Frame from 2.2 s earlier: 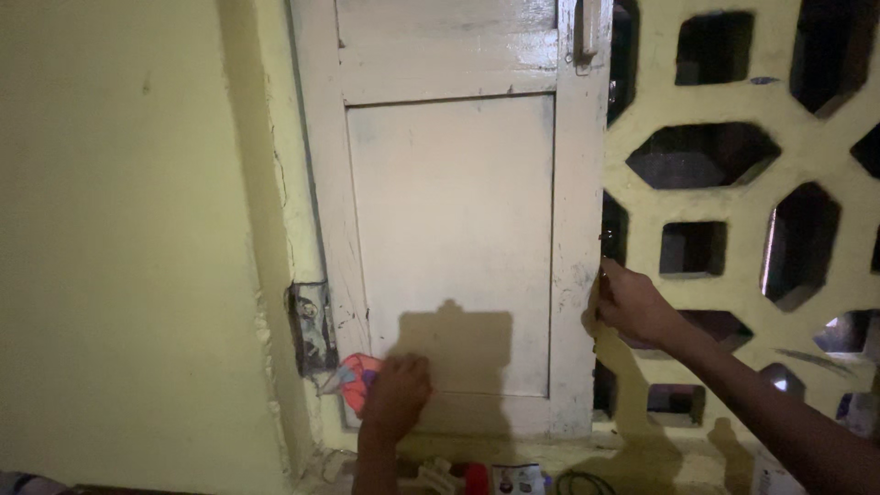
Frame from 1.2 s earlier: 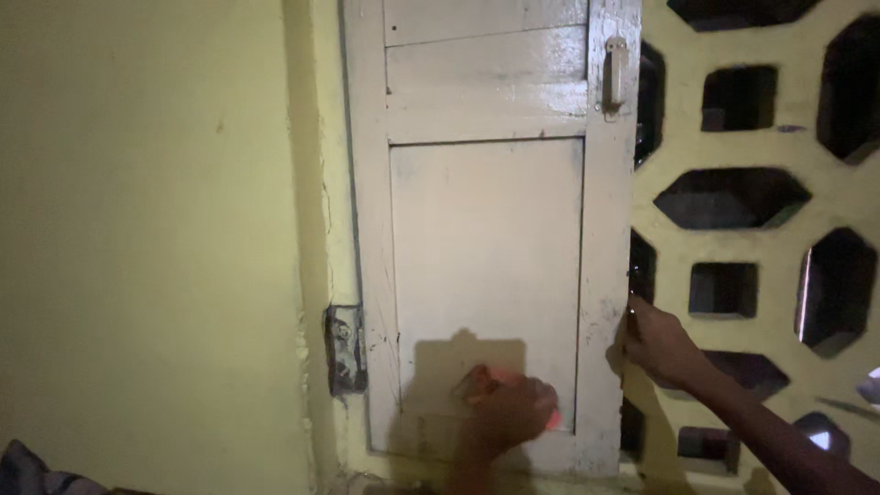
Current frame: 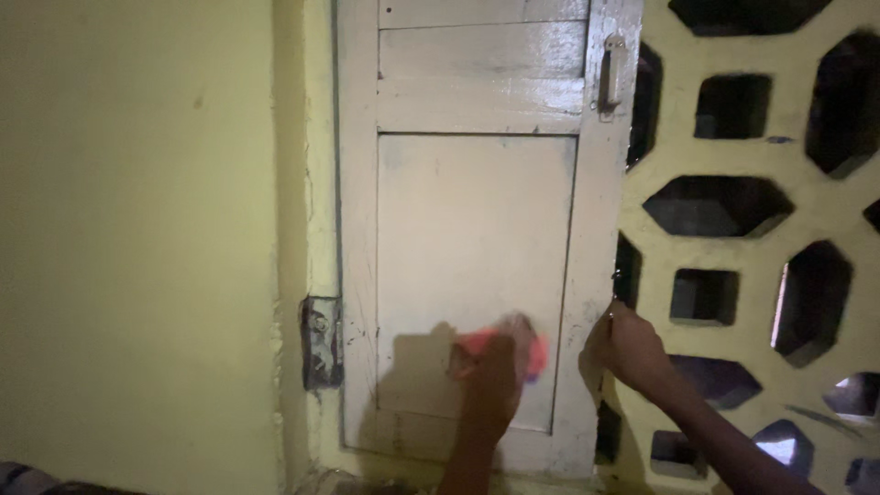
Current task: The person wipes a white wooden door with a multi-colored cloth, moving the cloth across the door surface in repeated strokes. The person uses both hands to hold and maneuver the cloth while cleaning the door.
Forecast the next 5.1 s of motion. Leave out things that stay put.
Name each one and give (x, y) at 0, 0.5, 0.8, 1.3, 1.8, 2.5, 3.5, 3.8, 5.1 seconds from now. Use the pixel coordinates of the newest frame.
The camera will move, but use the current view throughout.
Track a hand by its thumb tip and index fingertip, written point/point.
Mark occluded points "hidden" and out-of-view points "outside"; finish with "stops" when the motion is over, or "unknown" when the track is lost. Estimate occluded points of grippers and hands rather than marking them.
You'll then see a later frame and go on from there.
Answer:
multi-colored pink-orange cloth: (502, 353) (479, 315) (492, 324) (465, 298) (406, 336) (555, 275) (556, 289) (584, 223) (400, 302)
left hand: (516, 365)/(514, 328) (490, 326)/(467, 295) (512, 327)/(492, 299) (479, 313)/(478, 282) (424, 332)/(413, 314) (541, 269)/(543, 257) (495, 274)/(504, 266) (464, 291)/(468, 265) (347, 296)/(340, 275)
right hand: (603, 323)/(614, 321) (604, 332)/(614, 307) (547, 360)/(575, 268) (581, 386)/(577, 287) (574, 378)/(575, 288) (555, 307)/(561, 240) (602, 250)/(578, 259) (557, 243)/(574, 204) (378, 350)/(370, 313)

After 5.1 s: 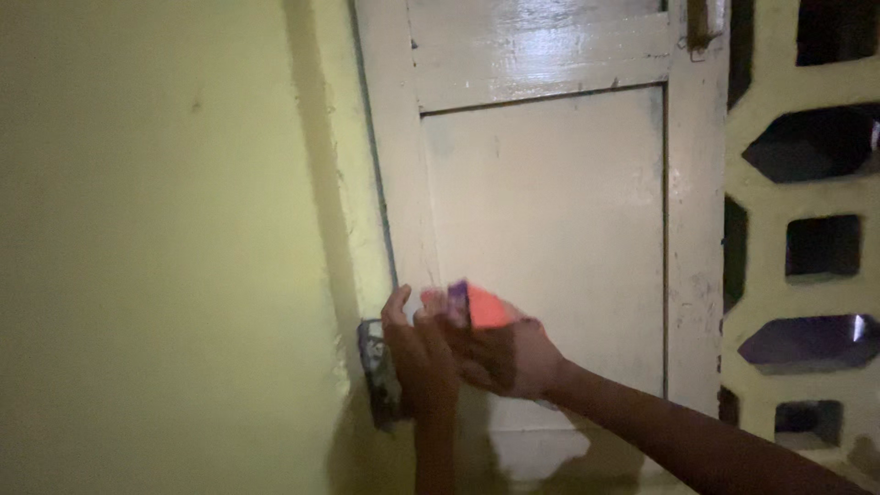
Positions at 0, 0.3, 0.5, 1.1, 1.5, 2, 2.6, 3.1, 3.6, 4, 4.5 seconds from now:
multi-colored pink-orange cloth: (474, 311) (465, 316) (440, 249) (469, 388) (506, 437) (605, 424) (523, 431) (502, 417) (527, 265) (517, 389) (469, 293)
left hand: (419, 316)/(405, 293) (389, 304)/(391, 286) (373, 304)/(388, 288) (409, 330)/(409, 309) (431, 407)/(435, 371) (418, 420)/(426, 393) (424, 436)/(439, 412) (432, 419)/(437, 396) (405, 370)/(408, 356) (420, 369)/(421, 357) (421, 373)/(427, 354)
right hand: (463, 372)/(442, 329) (464, 376)/(430, 339) (433, 307)/(402, 254) (445, 450)/(432, 409) (488, 478)/(469, 476) (620, 454)/(569, 445) (507, 459)/(479, 427) (502, 441)/(469, 429) (532, 299)/(525, 263) (486, 416)/(453, 381) (426, 338)/(418, 274)

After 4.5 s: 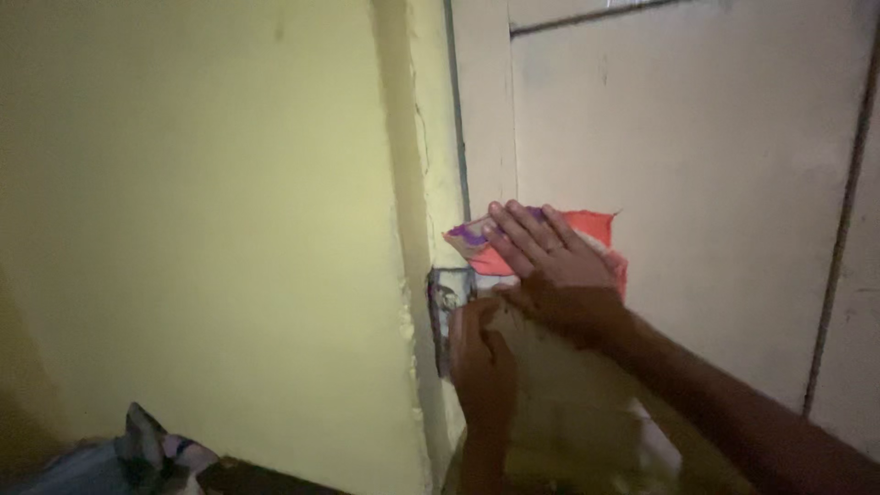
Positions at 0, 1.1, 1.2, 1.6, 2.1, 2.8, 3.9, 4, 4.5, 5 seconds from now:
multi-colored pink-orange cloth: (547, 247) (691, 416) (714, 420) (777, 380) (695, 445) (684, 404) (599, 426) (614, 430) (685, 470) (617, 457)
left hand: (486, 327)/(494, 308) (528, 418)/(546, 391) (525, 417)/(542, 394) (540, 410)/(550, 388) (551, 422)/(552, 398) (541, 422)/(549, 399) (515, 414)/(517, 397) (505, 420)/(508, 402) (484, 429)/(483, 419) (493, 416)/(485, 415)
right hand: (495, 291)/(491, 222) (664, 454)/(609, 422) (707, 459)/(647, 429) (726, 421)/(697, 368) (642, 435)/(630, 412) (663, 412)/(637, 380) (549, 433)/(536, 400) (575, 443)/(556, 401) outside/(688, 457) outside/(603, 446)

